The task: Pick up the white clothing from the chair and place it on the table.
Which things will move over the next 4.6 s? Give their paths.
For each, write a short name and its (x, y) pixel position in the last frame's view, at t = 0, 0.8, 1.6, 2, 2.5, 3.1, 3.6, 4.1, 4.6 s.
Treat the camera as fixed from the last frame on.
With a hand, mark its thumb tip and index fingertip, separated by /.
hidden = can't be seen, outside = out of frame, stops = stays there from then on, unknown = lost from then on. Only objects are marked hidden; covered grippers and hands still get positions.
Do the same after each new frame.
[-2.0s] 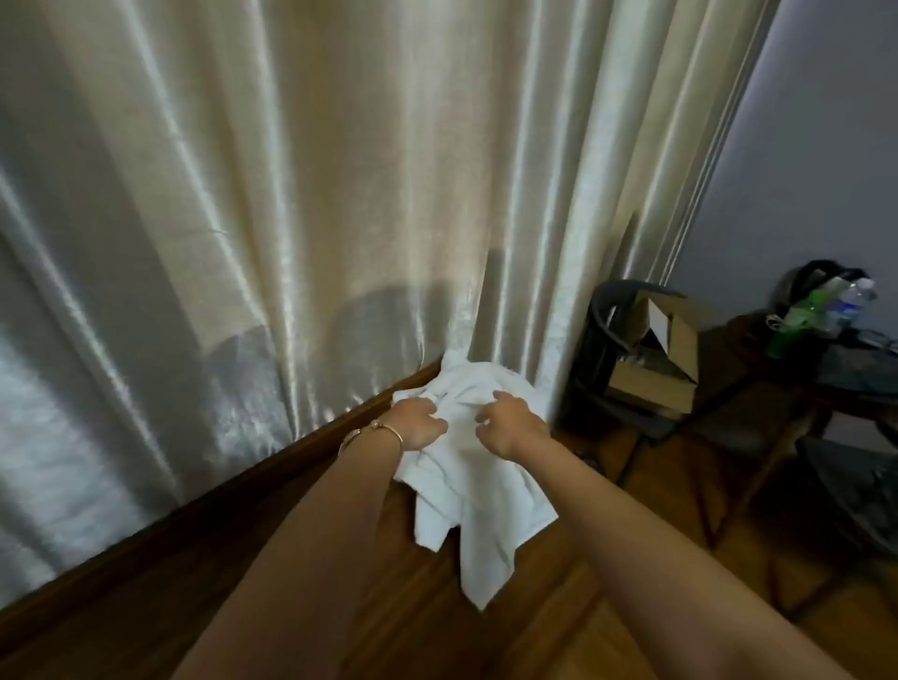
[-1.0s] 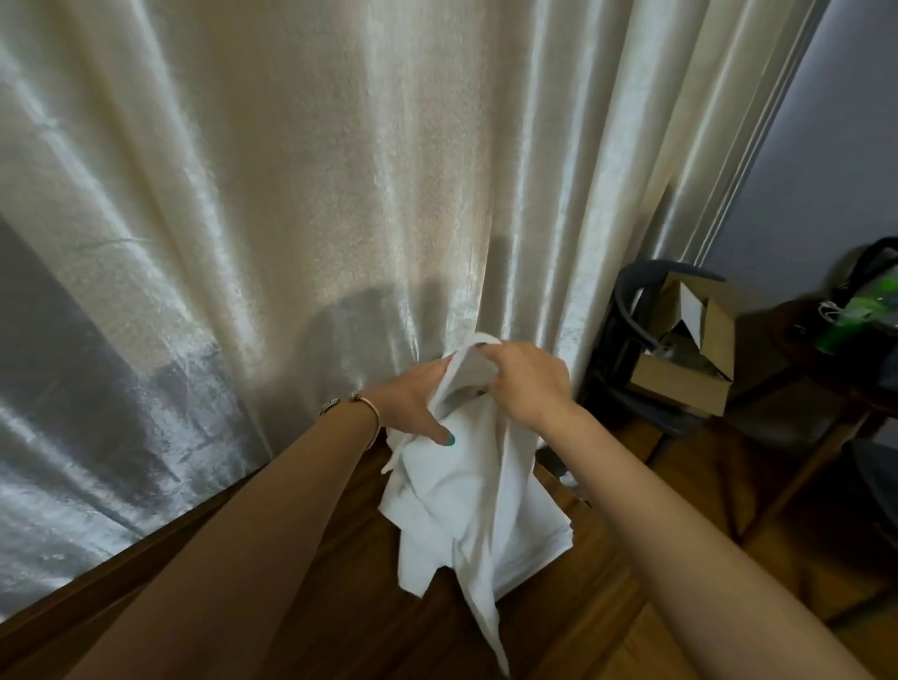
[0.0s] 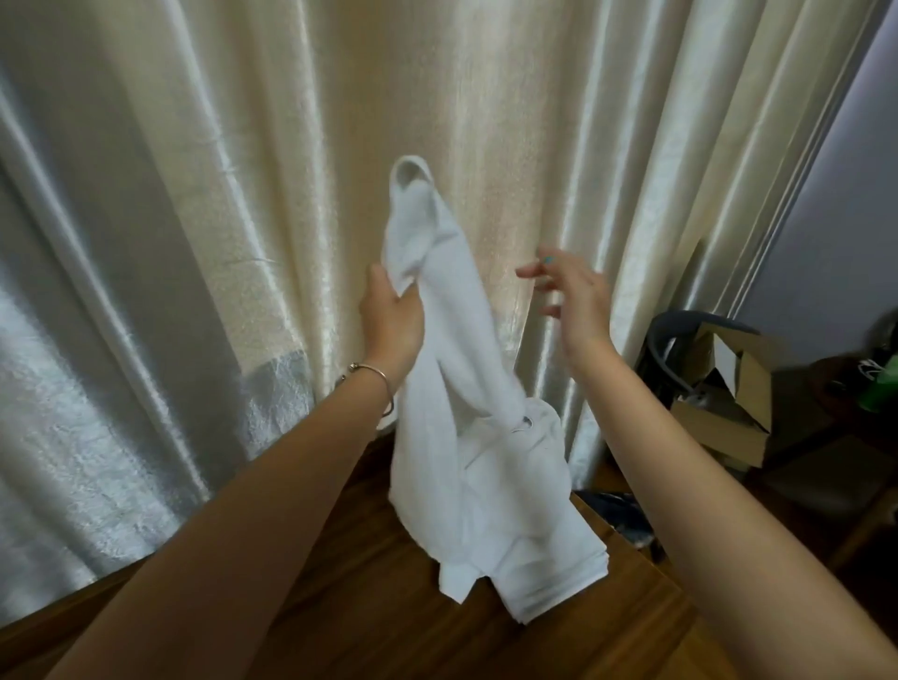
white towel: (435, 358) (367, 439) (404, 412) (417, 384) (402, 452) (374, 482) (353, 505) outside outside
white towel: (508, 477) (495, 468) (517, 415) (519, 304) (453, 376) (425, 400) (403, 412) outside outside
white towel: hidden (497, 471) (497, 471) (497, 471) (497, 471) (495, 471) (514, 425) outside hidden
left hand: (410, 272)/(405, 270) (391, 323)/(374, 340) (406, 308)/(391, 285) (415, 231)/(386, 222) (433, 321)/(426, 284) (414, 358)/(393, 312) (389, 361)/(366, 314) (36, 431)/(15, 387) outside
right hand: (541, 262)/(522, 259) (529, 424)/(525, 419) (523, 356)/(525, 345) (504, 221)/(564, 164) (520, 295)/(510, 299) (481, 465)/(497, 453) (528, 409)/(537, 401) outside/(37, 433) outside

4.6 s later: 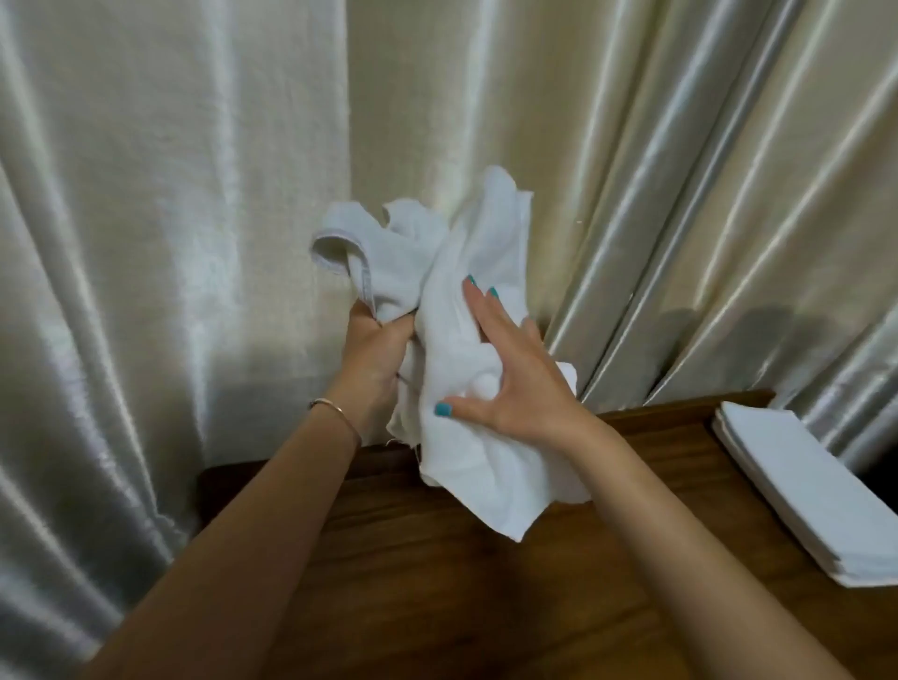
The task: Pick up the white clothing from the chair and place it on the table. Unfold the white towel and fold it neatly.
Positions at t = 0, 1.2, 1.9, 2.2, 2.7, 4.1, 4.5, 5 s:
white towel: (403, 400) (241, 581) (229, 570) (309, 537) stops
white towel: (386, 273) (219, 491) (198, 491) (228, 516) stops
white towel: (480, 365) (297, 531) (274, 532) (280, 517) (380, 511) outside outside outside
left hand: (429, 304)/(416, 289) (240, 530)/(205, 487) (204, 502)/(196, 474) (280, 506)/(283, 478) (370, 427)/(376, 374) (654, 427)/(663, 417) (587, 462)/(598, 468) (554, 449)/(556, 455)
right hand: (435, 404)/(468, 276) (265, 529)/(261, 505) (273, 442)/(284, 443) (343, 426)/(341, 436) (429, 419)/(447, 420) (866, 308)/(897, 341) outside outside

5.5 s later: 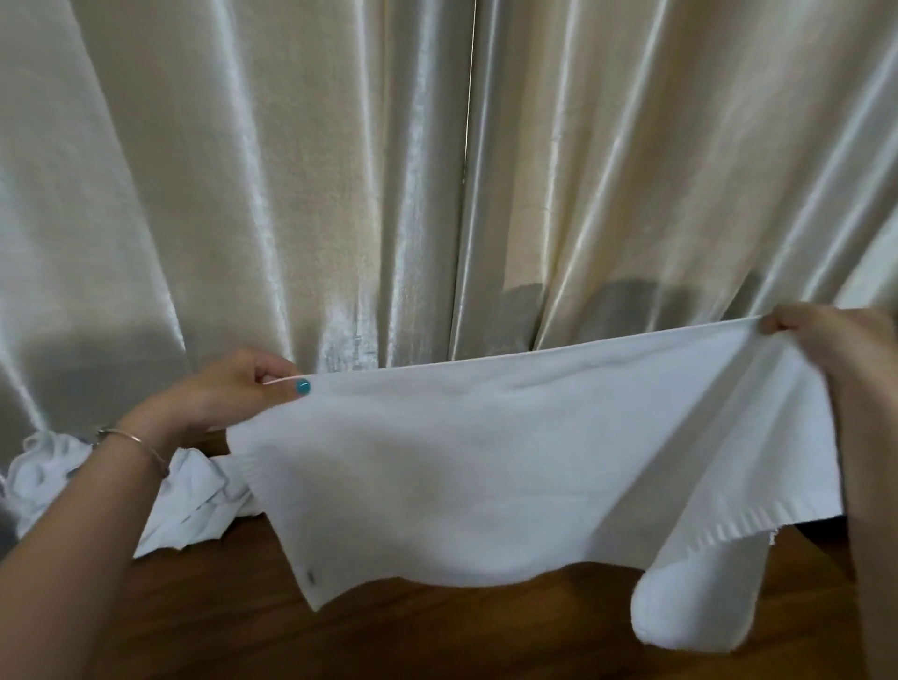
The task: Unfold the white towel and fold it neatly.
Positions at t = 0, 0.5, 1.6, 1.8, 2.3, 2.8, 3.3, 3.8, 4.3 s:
white towel: (540, 463) (465, 539) (456, 539) (447, 534) (438, 537) (425, 525) (388, 539) (380, 551) (374, 554)
left hand: (309, 381)/(310, 401) (315, 465)/(313, 463) (408, 489)/(382, 457) (427, 488)/(396, 457) (536, 511)/(531, 501) (448, 532)/(453, 522) (336, 575)/(343, 555) (294, 597)/(302, 596) (273, 610)/(271, 640)
right hand: (765, 315)/(781, 325) (559, 399)/(570, 406) (566, 410)/(564, 399) (541, 410)/(525, 404) (502, 399)/(495, 407) (443, 386)/(440, 390) (361, 425)/(350, 415) (315, 442)/(315, 443) (294, 463)/(301, 459)

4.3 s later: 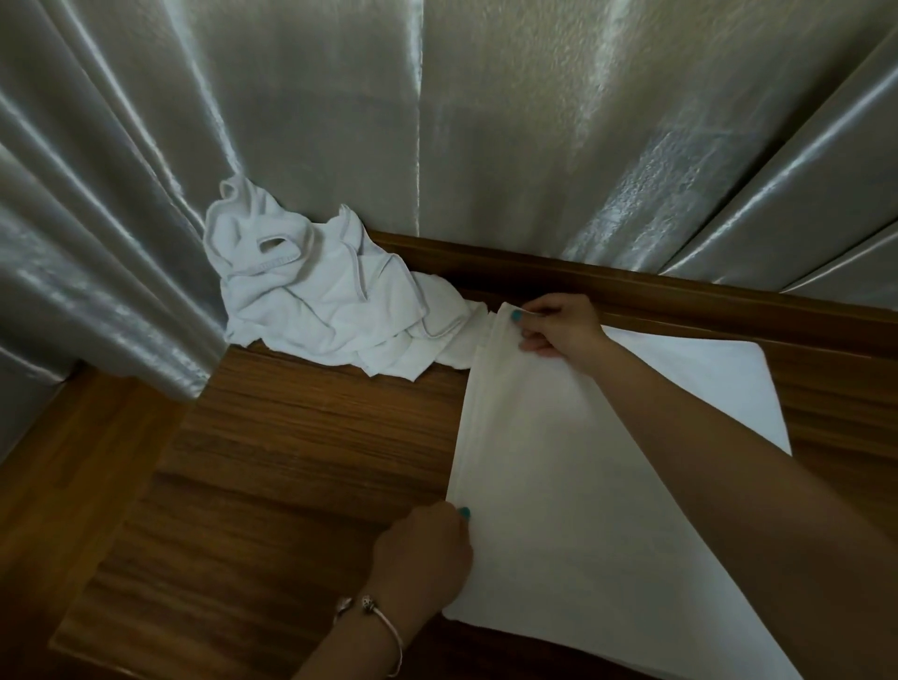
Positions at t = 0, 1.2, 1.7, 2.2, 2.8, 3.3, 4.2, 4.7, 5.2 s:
white towel: (610, 498) (602, 476) (673, 484) (678, 456) (670, 461) (661, 463) (676, 453) stops
left hand: (466, 505)/(457, 535) (512, 312)/(494, 332) (559, 315)/(540, 320) (593, 302)/(578, 299) (569, 334)/(539, 337) (558, 328)/(537, 313) (641, 455)/(635, 412) (695, 582)/(714, 548) (625, 616)/(723, 580)
right hand: (511, 316)/(519, 313) (753, 360)/(769, 372) (816, 351)/(837, 353) (829, 346)/(843, 348) (805, 398)/(859, 388) (799, 423)/(827, 398) (797, 516)/(815, 457) (803, 606)/(785, 530) outside/(802, 600)

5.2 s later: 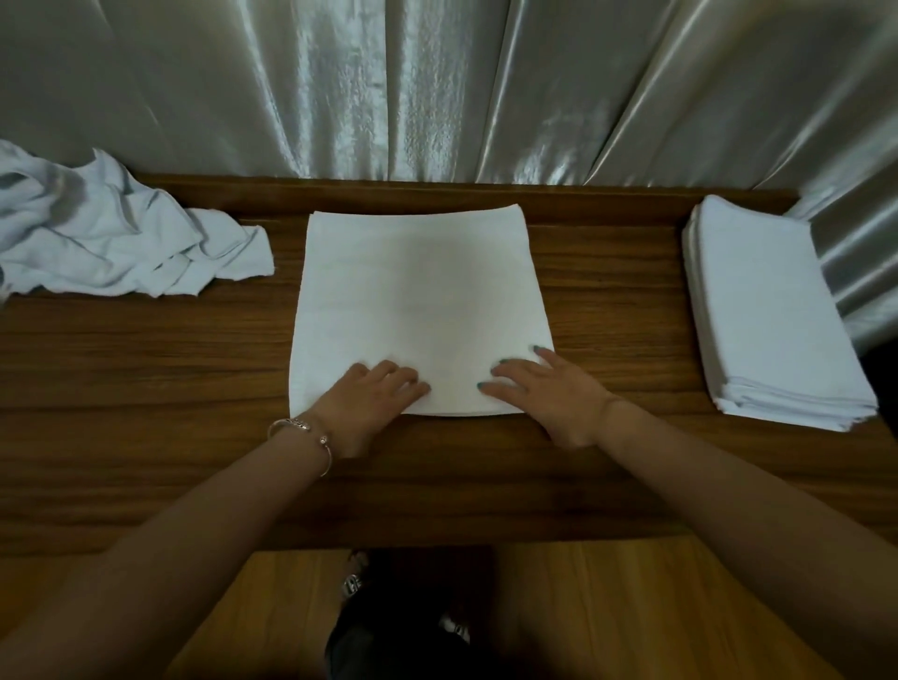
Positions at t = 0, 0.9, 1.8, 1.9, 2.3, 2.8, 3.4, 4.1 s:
white towel: (418, 311) (422, 310) (416, 318) (416, 324) (416, 372) (421, 371) (426, 384) (434, 384)
left hand: (369, 420)/(429, 376) (330, 382)/(355, 361) (328, 416)/(339, 416) (311, 414)/(329, 419) (275, 444)/(291, 440) (315, 361)/(325, 354) (409, 325)/(413, 298) (399, 324)/(336, 273)
right hand: (546, 418)/(479, 376) (545, 408)/(530, 378) (558, 402)/(541, 383) (549, 395)/(542, 388) (553, 404)/(540, 396) (531, 386)/(531, 369) (527, 312)/(522, 289) (517, 304)/(510, 289)

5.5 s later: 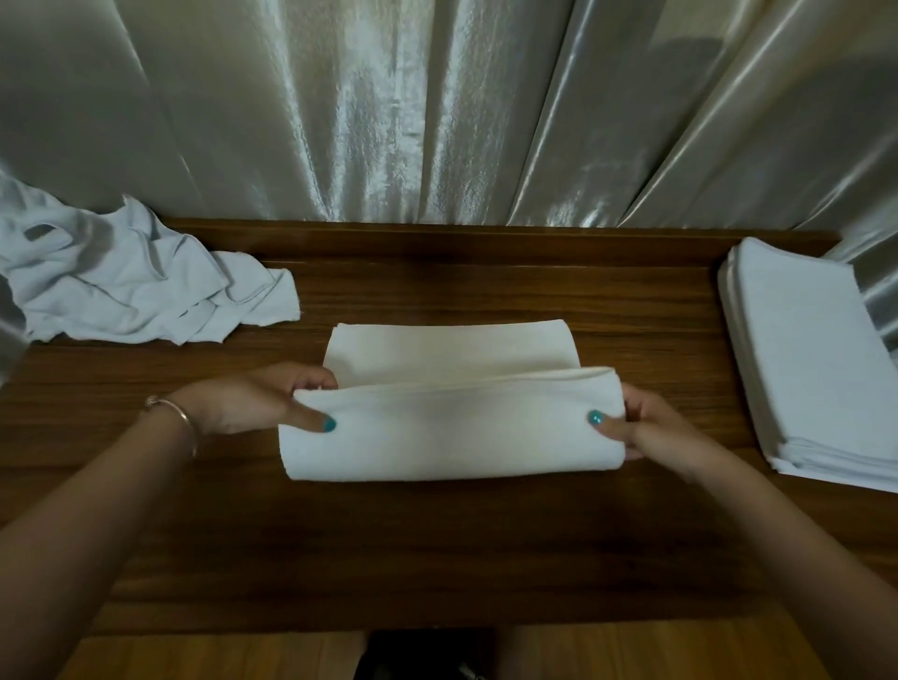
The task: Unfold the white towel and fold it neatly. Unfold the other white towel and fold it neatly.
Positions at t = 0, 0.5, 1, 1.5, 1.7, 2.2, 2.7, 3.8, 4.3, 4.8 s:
white towel: (101, 269) (101, 269) (101, 269) (101, 269) (101, 269) (101, 269) (101, 269) (77, 267) (47, 143) (160, 132)
white towel: (452, 407) (452, 381) (449, 372) (448, 375) (447, 374) (441, 304) (442, 296) stops
left hand: (334, 430)/(345, 416) (357, 360)/(346, 368) (373, 359)/(368, 333) (421, 375)/(388, 329) (418, 379)/(385, 335) (419, 308)/(390, 273) (420, 301)/(390, 267) (3, 295)/(26, 302) outside outside
right hand: (585, 420)/(576, 394) (562, 357)/(564, 361) (519, 352)/(540, 319) (533, 365)/(559, 327) (511, 377)/(535, 335) (498, 307)/(522, 276) (498, 298)/(521, 266) (43, 233)/(65, 181) outside outside

